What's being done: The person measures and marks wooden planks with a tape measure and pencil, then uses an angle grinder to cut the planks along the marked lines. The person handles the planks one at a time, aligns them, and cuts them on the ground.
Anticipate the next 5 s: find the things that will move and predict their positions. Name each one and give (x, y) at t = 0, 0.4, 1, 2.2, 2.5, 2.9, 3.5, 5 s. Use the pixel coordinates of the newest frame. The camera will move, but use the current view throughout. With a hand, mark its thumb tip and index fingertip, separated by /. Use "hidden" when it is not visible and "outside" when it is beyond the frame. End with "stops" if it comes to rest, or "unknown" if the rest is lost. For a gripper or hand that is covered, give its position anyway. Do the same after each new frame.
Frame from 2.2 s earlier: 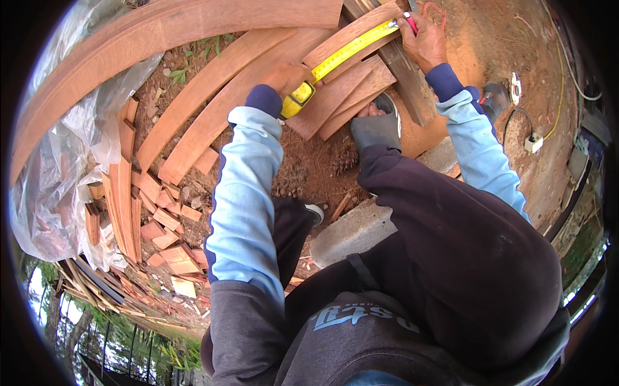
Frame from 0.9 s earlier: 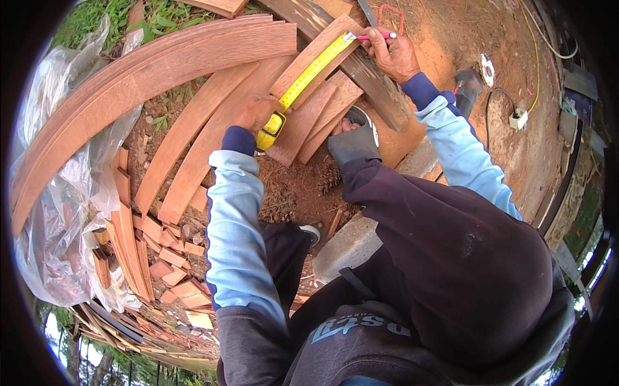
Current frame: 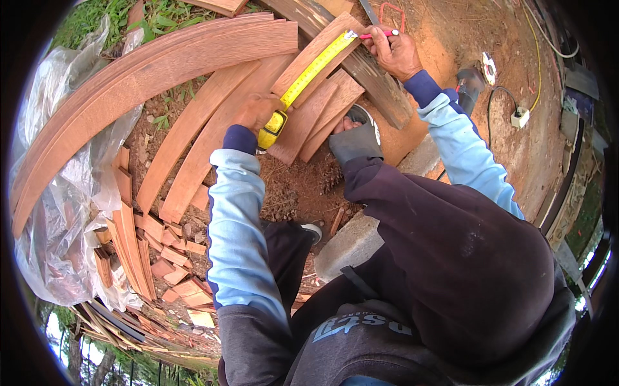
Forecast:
yellow tape measure: (272, 127) (272, 128) (241, 162) (243, 188) stops
pink pencil: (378, 35) (386, 35) (417, 31) (446, 32) (452, 35) (444, 31) (441, 49) (383, 25)
short wooden plank: hidden hidden hidden hidden hidden hidden (204, 270) (325, 61)
left hand: (286, 106)/(288, 108) (285, 105)/(288, 108) (245, 144)/(227, 144) (137, 271)/(135, 275) (172, 297)/(174, 302) (194, 263)/(197, 282) (209, 290)/(208, 294) (289, 91)/(276, 85)
right hand: (371, 30)/(365, 33) (382, 27)/(374, 34) (405, 29)/(392, 22) (431, 32)/(426, 25) (440, 34)/(435, 27) (435, 33)/(428, 27) (424, 43)/(418, 37) (362, 27)/(363, 19)

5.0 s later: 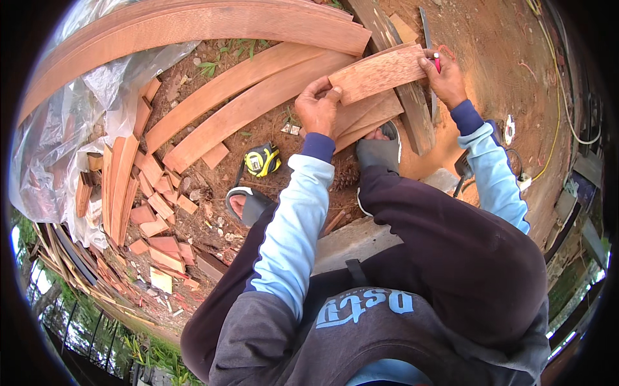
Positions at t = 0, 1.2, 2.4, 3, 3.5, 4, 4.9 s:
pink pencil: (437, 63) (427, 59) (440, 92) (440, 93) (439, 87) stops
short wooden plank: (379, 73) (378, 70) (393, 95) (388, 97) stops
left hand: (339, 87)/(328, 78) (347, 92)/(332, 79) (376, 121)/(365, 83) (364, 117)/(339, 97) (347, 112)/(342, 111) (347, 110)/(340, 106) (344, 110)/(337, 104)
right hand: (420, 57)/(422, 51) (417, 57)/(422, 45) (430, 83)/(437, 81) (429, 90)/(431, 89) (431, 87)/(429, 83) (430, 88)/(428, 86) (428, 87)/(424, 85)

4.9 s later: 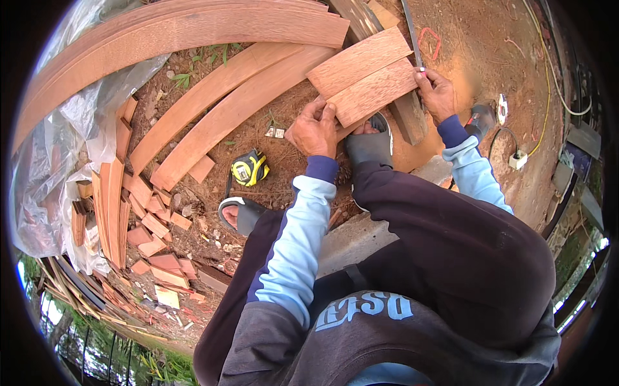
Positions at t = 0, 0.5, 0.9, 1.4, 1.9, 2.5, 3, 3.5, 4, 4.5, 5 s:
pink pencil: (423, 72) (435, 75) (429, 59) (419, 58) (418, 58) (418, 58) (434, 69) (445, 102) (449, 102) (428, 106) (425, 95)
metal try square: (413, 35) (413, 35) (413, 35) (413, 35) (413, 35) (413, 35) (413, 35) (413, 35) (413, 35) (413, 35) (420, 46)
short wooden plank: (372, 92) (376, 90) (373, 91) (373, 91) (372, 91) (373, 91) (376, 92) (394, 116) (398, 114) (367, 125) (367, 125)
left hand: (330, 107)/(322, 101) (330, 104)/(320, 101) (327, 105)/(319, 102) (328, 105)/(318, 102) (327, 104)/(320, 102) (328, 105)/(321, 103) (330, 106)/(322, 104) (318, 107)/(313, 107) (351, 89)/(331, 56) (341, 89)/(324, 55) (359, 79)/(349, 43)
right hand: (416, 74)/(412, 72) (425, 68)/(422, 66) (431, 50)/(421, 55) (416, 53)/(411, 58) (415, 52)/(412, 57) (416, 52)/(413, 58) (427, 61)/(423, 63) (437, 101)/(432, 102) (439, 101)/(434, 100) (414, 103)/(415, 97) (415, 95)/(423, 92)

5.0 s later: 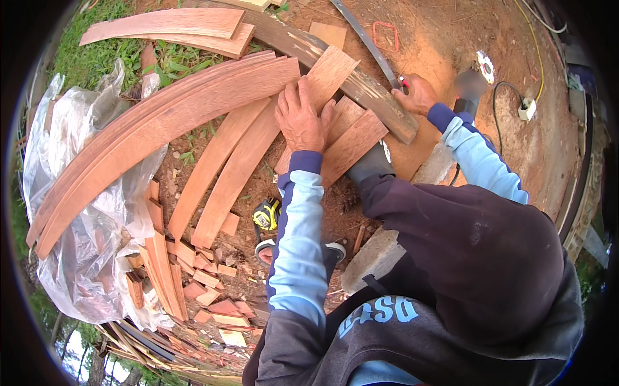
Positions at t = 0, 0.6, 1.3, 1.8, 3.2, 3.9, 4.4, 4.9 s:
pink pencil: (404, 87) (365, 88) (375, 75) (375, 76) (400, 43) (342, 45) (338, 47) (344, 49)
metal try square: (369, 46) (312, 46) (305, 49) stops
short wooden plank: (323, 82) (309, 96) stops
left hand: (331, 104)/(305, 77) (337, 91)/(329, 63) (336, 92)/(330, 69) (336, 95)/(331, 71) (339, 91)/(334, 69) stops
right hand: (394, 92)/(402, 85) (357, 96)/(367, 78) (359, 77)/(363, 81) (359, 79)/(363, 84) (384, 39)/(377, 45) (337, 42)/(333, 48) (336, 47)/(333, 48) (339, 48)/(342, 52)

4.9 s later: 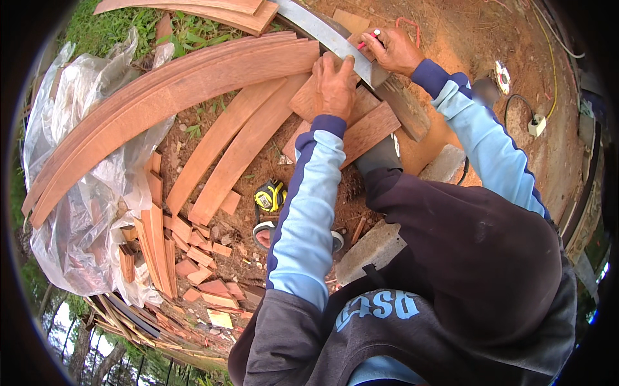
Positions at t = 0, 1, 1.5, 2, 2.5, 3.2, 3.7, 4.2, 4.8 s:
pink pencil: (368, 40) (402, 57) (433, 63) (442, 76) (449, 70) (405, 68) stops
metal try square: (329, 37) (331, 37) (380, 44) (395, 51) (404, 39) (334, 36) (330, 34) stops
short wooden plank: (329, 81) (330, 80) (309, 102) (273, 129) stops
short reddish wooden plank: (294, 144) (294, 144) (294, 144) (324, 113) (340, 79) (333, 76) stops
left hand: (353, 79)/(353, 58) (354, 80)/(354, 59) (319, 112)/(304, 80) (324, 122)/(303, 102) (358, 87)/(329, 66) (353, 81)/(342, 49) (353, 81)/(356, 54) stops
right hand: (363, 37)/(365, 42) (391, 56)/(392, 60) (419, 64)/(414, 65) (428, 75)/(423, 76) (434, 67)/(429, 68) (389, 70)/(385, 71) (385, 66)/(382, 69) stops

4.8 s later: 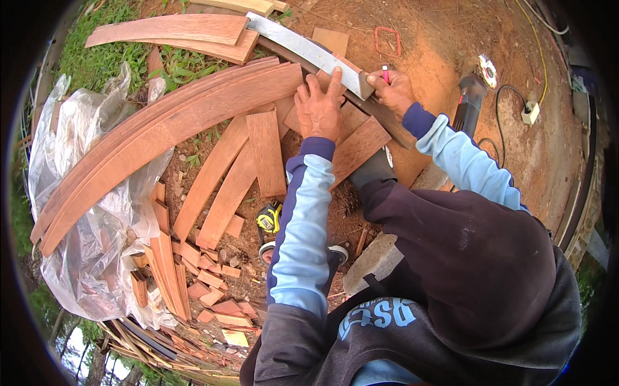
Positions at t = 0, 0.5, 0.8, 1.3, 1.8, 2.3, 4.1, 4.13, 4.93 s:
pink pencil: (385, 74) (386, 74) (387, 75) (388, 75) (387, 51) (354, 44) (377, 47) (383, 44) (422, 66)
metal try square: (309, 51) (310, 51) (310, 51) (313, 50) (316, 55) (318, 52) (321, 55) (321, 53) (375, 55)
short reddish wooden plank: (320, 94) (320, 93) (319, 93) (321, 94) (319, 100) (322, 101) (320, 101) (321, 100) (292, 142)
left hand: (338, 96)/(338, 71) (339, 95)/(338, 71) (338, 96)/(338, 72) (337, 97)/(340, 71) (332, 98)/(340, 70) (332, 100)/(342, 66) (336, 96)/(341, 68) (336, 96)/(342, 69) (349, 160)/(330, 136)
right hand: (368, 78)/(366, 81) (367, 75)/(366, 78) (368, 78)/(366, 80) (369, 77)/(368, 81) (386, 34)/(374, 43) (347, 41)/(342, 45) (367, 43)/(369, 49) (371, 43)/(372, 49) (409, 66)/(403, 74)

